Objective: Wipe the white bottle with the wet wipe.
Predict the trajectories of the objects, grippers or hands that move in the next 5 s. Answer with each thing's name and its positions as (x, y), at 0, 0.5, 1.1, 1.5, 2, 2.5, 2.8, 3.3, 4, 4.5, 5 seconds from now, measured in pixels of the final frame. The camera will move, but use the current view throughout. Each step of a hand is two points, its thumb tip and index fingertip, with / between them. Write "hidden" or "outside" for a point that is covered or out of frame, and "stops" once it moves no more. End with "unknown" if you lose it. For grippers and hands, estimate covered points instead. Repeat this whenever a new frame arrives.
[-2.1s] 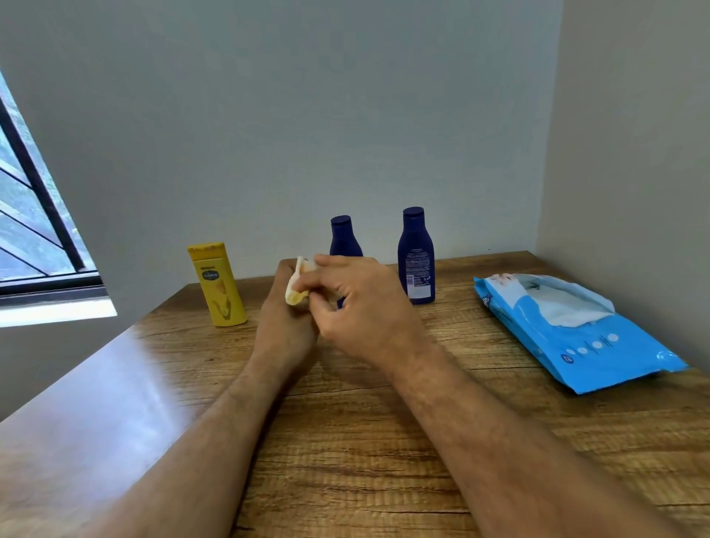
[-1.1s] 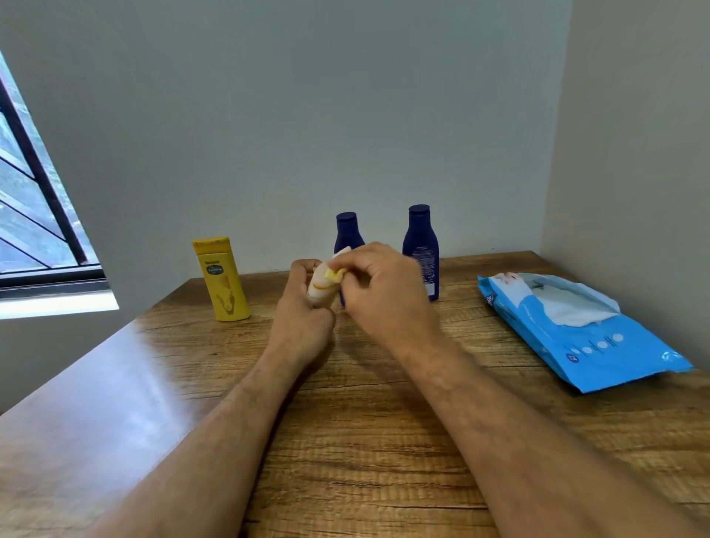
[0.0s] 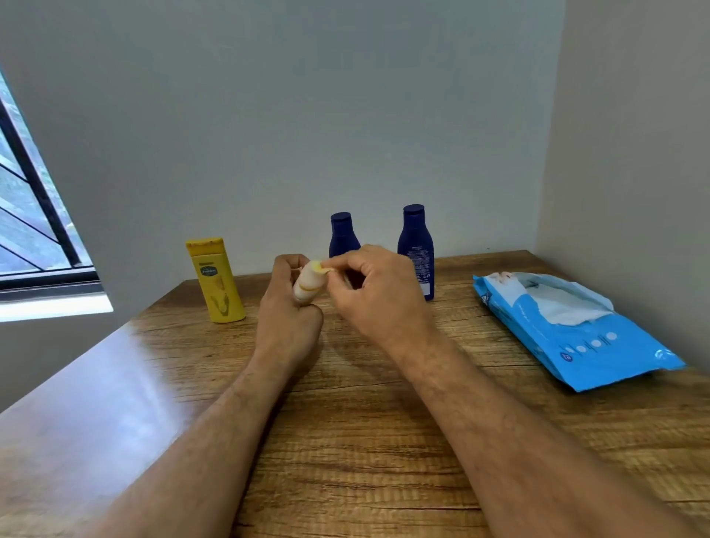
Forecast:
white bottle: (308, 283) (308, 282) (303, 283) (312, 283) (302, 283) (302, 278) (300, 282) (300, 281) (303, 278) (289, 275) (301, 278)
stained wet wipe: (322, 268) (324, 266) (316, 275) (332, 266) (365, 256) (320, 266) (290, 299) (287, 305) (308, 273) (324, 317) (332, 296)
left hand: (315, 307)/(311, 269) (312, 310)/(313, 270) (315, 303)/(312, 270) (313, 311)/(317, 271) (331, 279)/(306, 259) (300, 268)/(323, 272) (302, 275)/(316, 277) (294, 264)/(306, 265) (298, 259)/(303, 259) (263, 239)/(297, 248) (312, 267)/(336, 266)
right hand: (326, 267)/(324, 254) (331, 266)/(327, 256) (324, 278)/(317, 267) (338, 263)/(331, 255) (371, 237)/(365, 233) (327, 266)/(324, 253) (297, 301)/(289, 284) (292, 307)/(287, 292) (314, 274)/(312, 263) (310, 289)/(311, 290) (327, 266)/(327, 266)

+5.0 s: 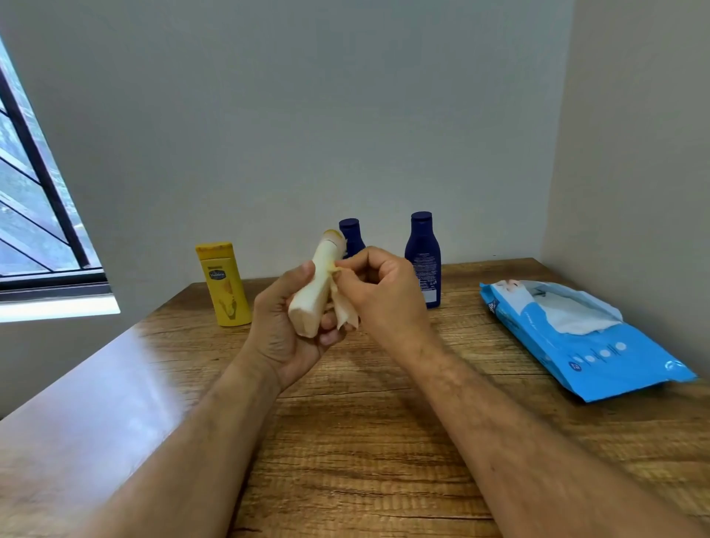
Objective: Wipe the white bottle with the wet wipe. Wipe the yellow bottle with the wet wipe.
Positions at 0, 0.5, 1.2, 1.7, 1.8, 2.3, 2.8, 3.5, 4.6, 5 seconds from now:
white bottle: (317, 284) (325, 283) (293, 282) (301, 282) (301, 282) (279, 286) stops
yellow bottle: (224, 285) (224, 285) (224, 285) (224, 285) (224, 285) (224, 285) (222, 281) (313, 308) (304, 308) (321, 315)
stained wet wipe: (342, 302) (331, 303) (349, 294) (350, 295) (351, 295) (346, 297) (322, 308) (353, 271) (316, 304) (325, 288)
left hand: (323, 273)/(346, 272) (318, 279)/(330, 271) (315, 293)/(276, 280) (324, 297)/(274, 290) (321, 306)/(266, 291) (261, 307)/(215, 297) (256, 286)/(188, 283) (344, 302)/(325, 297) (279, 282)/(319, 287) (302, 284)/(340, 295)
right hand: (337, 271)/(337, 271) (324, 299)/(327, 300) (347, 292)/(344, 289) (349, 293)/(344, 291) (350, 293)/(346, 290) (343, 295)/(339, 290) (319, 307)/(316, 305) (351, 268)/(348, 265) (320, 310)/(310, 298) (331, 284)/(323, 277)

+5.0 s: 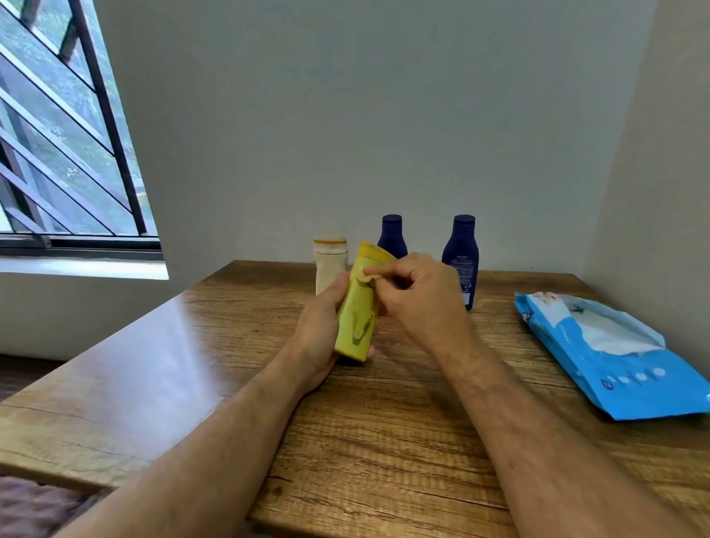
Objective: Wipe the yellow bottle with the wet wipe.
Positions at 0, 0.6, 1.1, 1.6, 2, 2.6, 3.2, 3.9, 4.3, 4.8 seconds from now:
yellow bottle: (362, 302) (356, 299) (348, 297) (349, 297) (343, 294) (349, 301) (353, 302) (351, 303) (352, 294) (349, 309)
stained wet wipe: (366, 277) (361, 274) (346, 295) (356, 329) (357, 329) (366, 315) (374, 290) (383, 287) (375, 293) (365, 327)
left hand: (345, 271)/(378, 286) (345, 277)/(370, 264) (340, 275)/(364, 282) (339, 276)/(362, 282) (333, 276)/(354, 280) (346, 281)/(372, 292) (356, 279)/(371, 291) (334, 278)/(359, 284) (352, 268)/(372, 295) (341, 294)/(379, 297)
right hand: (372, 275)/(365, 267) (364, 273)/(360, 266) (346, 294)/(341, 287) (339, 318)/(336, 312) (344, 320)/(335, 311) (353, 307)/(344, 297) (368, 282)/(362, 268) (376, 277)/(371, 268) (365, 281)/(361, 268) (348, 315)/(344, 308)

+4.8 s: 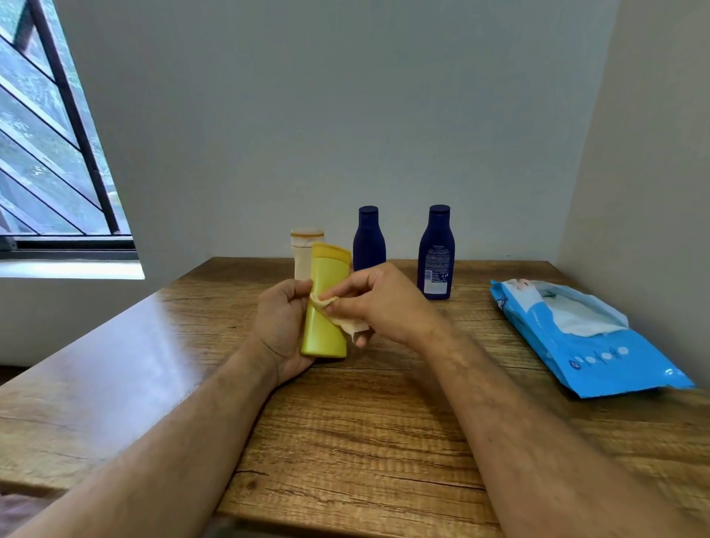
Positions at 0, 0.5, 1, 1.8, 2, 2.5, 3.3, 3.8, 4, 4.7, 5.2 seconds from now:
yellow bottle: (326, 301) (321, 301) (319, 298) (315, 276) (316, 279) (318, 282) (330, 282) (300, 274) (305, 276) (353, 293) (329, 269)
stained wet wipe: (342, 317) (330, 332) (355, 288) (345, 294) (346, 298) (347, 307) (360, 270) (384, 253) (366, 264) (356, 261) (360, 252)
left hand: (317, 285)/(356, 287) (306, 284)/(339, 287) (307, 255)/(344, 269) (325, 287)/(328, 260) (311, 306)/(328, 269) (305, 312)/(329, 274) (319, 310)/(344, 268) (329, 280)/(279, 239) (328, 273)/(279, 238) (363, 300)/(349, 268) (336, 289)/(329, 283)
right hand: (324, 306)/(320, 299) (326, 333)/(316, 326) (350, 267)/(344, 259) (334, 272)/(325, 262) (332, 273)/(324, 265) (328, 286)/(321, 276) (354, 247)/(347, 243) (391, 240)/(388, 231) (370, 248)/(364, 243) (358, 251)/(356, 246) (364, 238)/(356, 230)

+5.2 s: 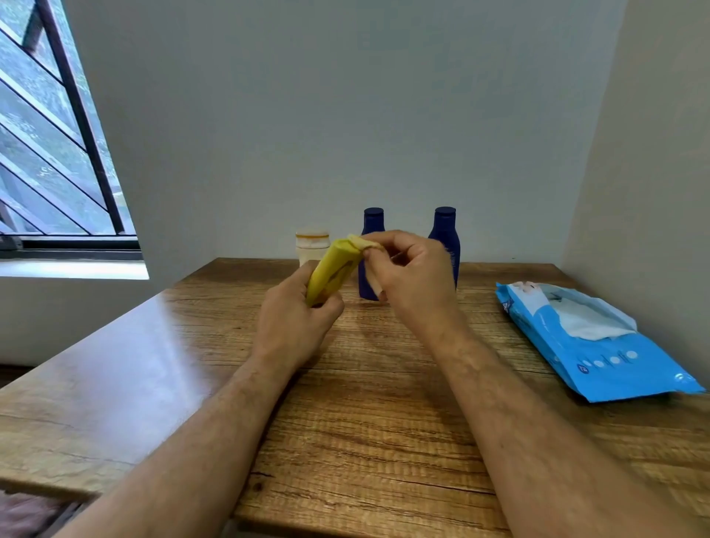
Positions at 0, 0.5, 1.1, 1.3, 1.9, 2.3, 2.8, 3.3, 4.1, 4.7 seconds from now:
yellow bottle: (334, 271) (326, 280) (320, 274) (315, 272) (316, 294) (335, 301) (352, 269) (323, 273) (316, 285) (277, 278)
stained wet wipe: (366, 254) (360, 277) (360, 266) (360, 256) (337, 276) (355, 269) (377, 283) (357, 289) (356, 298) (353, 305)
left hand: (341, 291)/(335, 285) (327, 298)/(337, 272) (330, 294)/(344, 274) (335, 289)/(344, 269) (309, 277)/(323, 267) (332, 269)/(336, 267) (354, 281)/(343, 265) (323, 271)/(317, 270) (319, 286)/(311, 271) (303, 298)/(255, 284)
right hand: (370, 240)/(362, 232) (354, 265)/(345, 261) (356, 255)/(348, 252) (358, 244)/(349, 238) (344, 268)/(330, 255) (358, 259)/(348, 253) (376, 252)/(369, 244) (357, 269)/(353, 265) (356, 277)/(351, 270) (347, 285)/(345, 280)

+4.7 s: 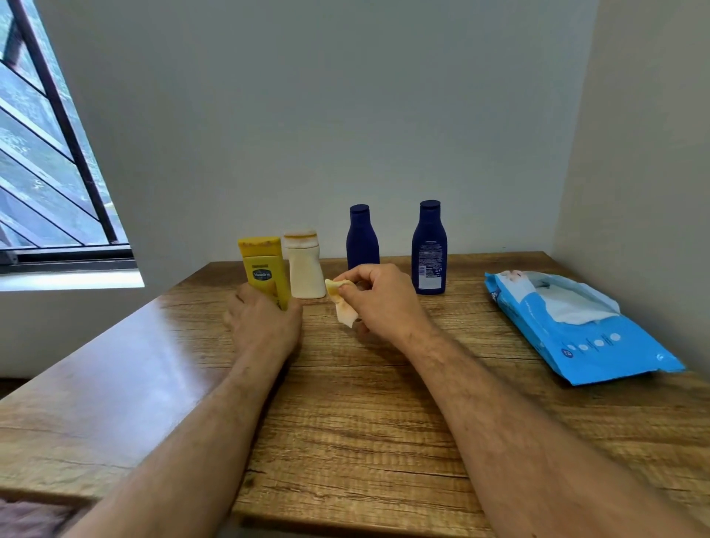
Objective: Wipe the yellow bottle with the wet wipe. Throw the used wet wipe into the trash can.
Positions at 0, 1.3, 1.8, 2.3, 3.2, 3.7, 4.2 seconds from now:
yellow bottle: (266, 278) (255, 258) (254, 258) (254, 258) hidden hidden hidden
stained wet wipe: (342, 302) (339, 302) (341, 302) (248, 301) outside outside outside
left hand: (293, 297)/(245, 286) (283, 280)/(243, 280) (270, 295)/(220, 274) (54, 384)/(68, 322) outside outside outside
right hand: (334, 282)/(332, 277) (335, 283)/(330, 276) (338, 282)/(333, 275) (232, 277)/(235, 272) outside outside outside

